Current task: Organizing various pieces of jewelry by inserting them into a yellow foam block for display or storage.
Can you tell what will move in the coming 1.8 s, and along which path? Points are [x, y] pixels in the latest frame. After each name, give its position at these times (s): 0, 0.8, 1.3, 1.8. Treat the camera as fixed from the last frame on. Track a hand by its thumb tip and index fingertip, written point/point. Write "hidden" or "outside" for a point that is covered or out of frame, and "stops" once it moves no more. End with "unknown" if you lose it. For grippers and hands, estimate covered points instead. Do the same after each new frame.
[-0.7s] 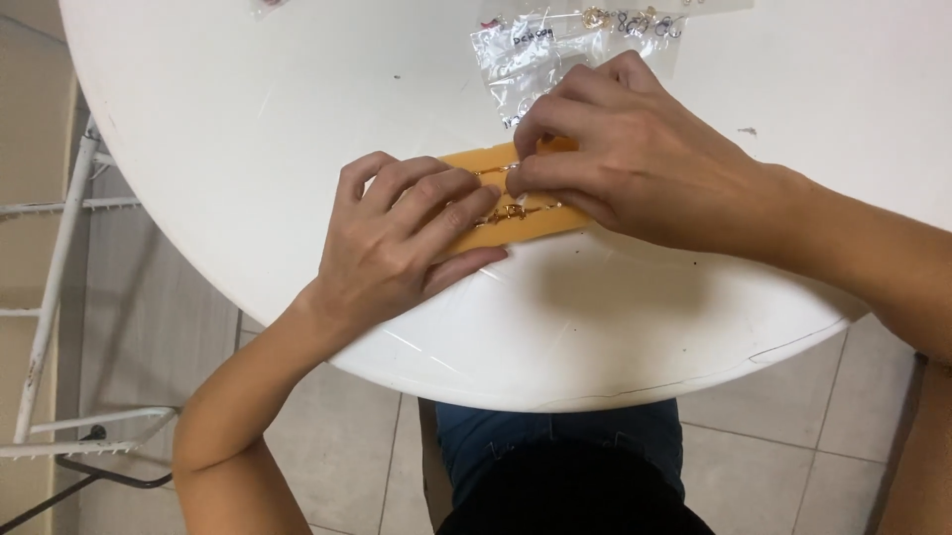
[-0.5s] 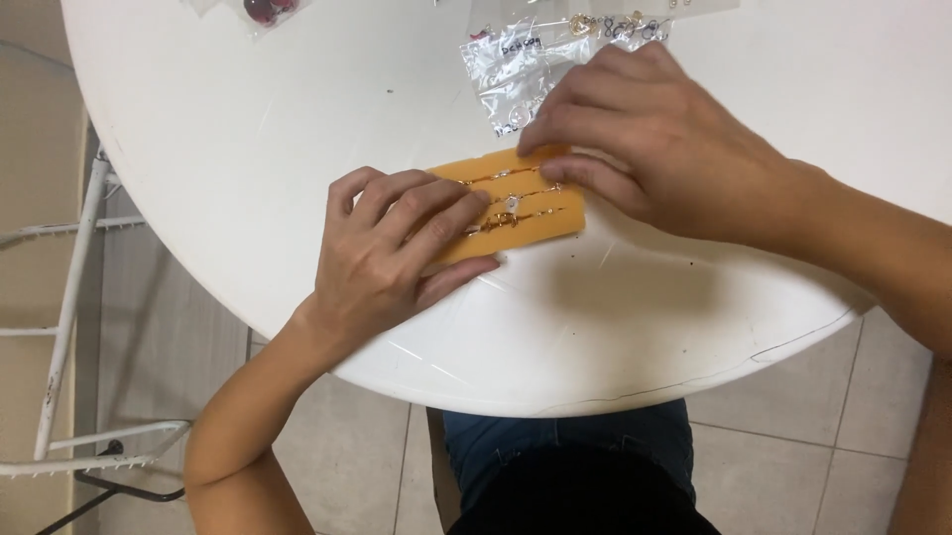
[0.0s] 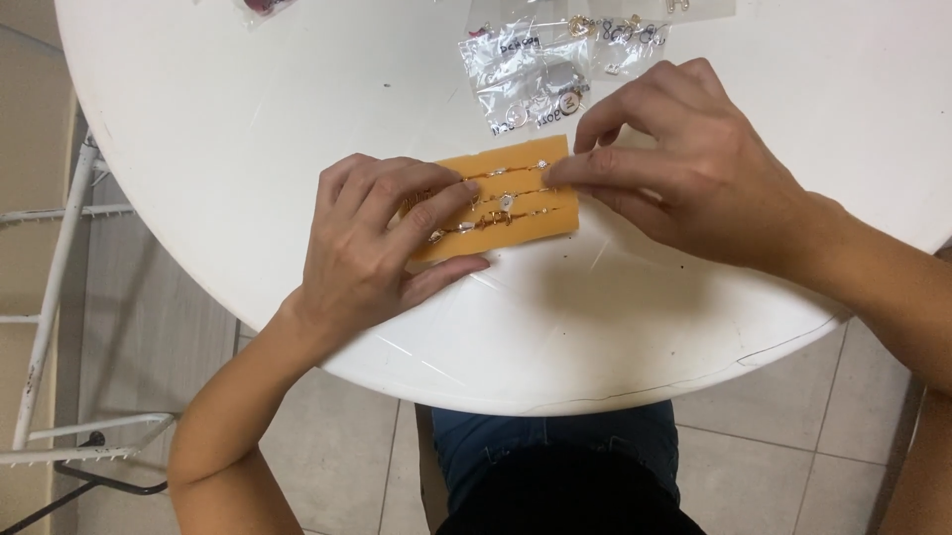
yellow foam block with jewelry: [488, 202] [488, 204] [517, 186] [422, 14]
left hand: [495, 258]/[464, 191] [480, 262]/[439, 146] [508, 226]/[482, 124] [415, 96]/outside
right hand: [571, 184]/[554, 175] [605, 172]/[612, 142] [546, 229]/[543, 116] outside

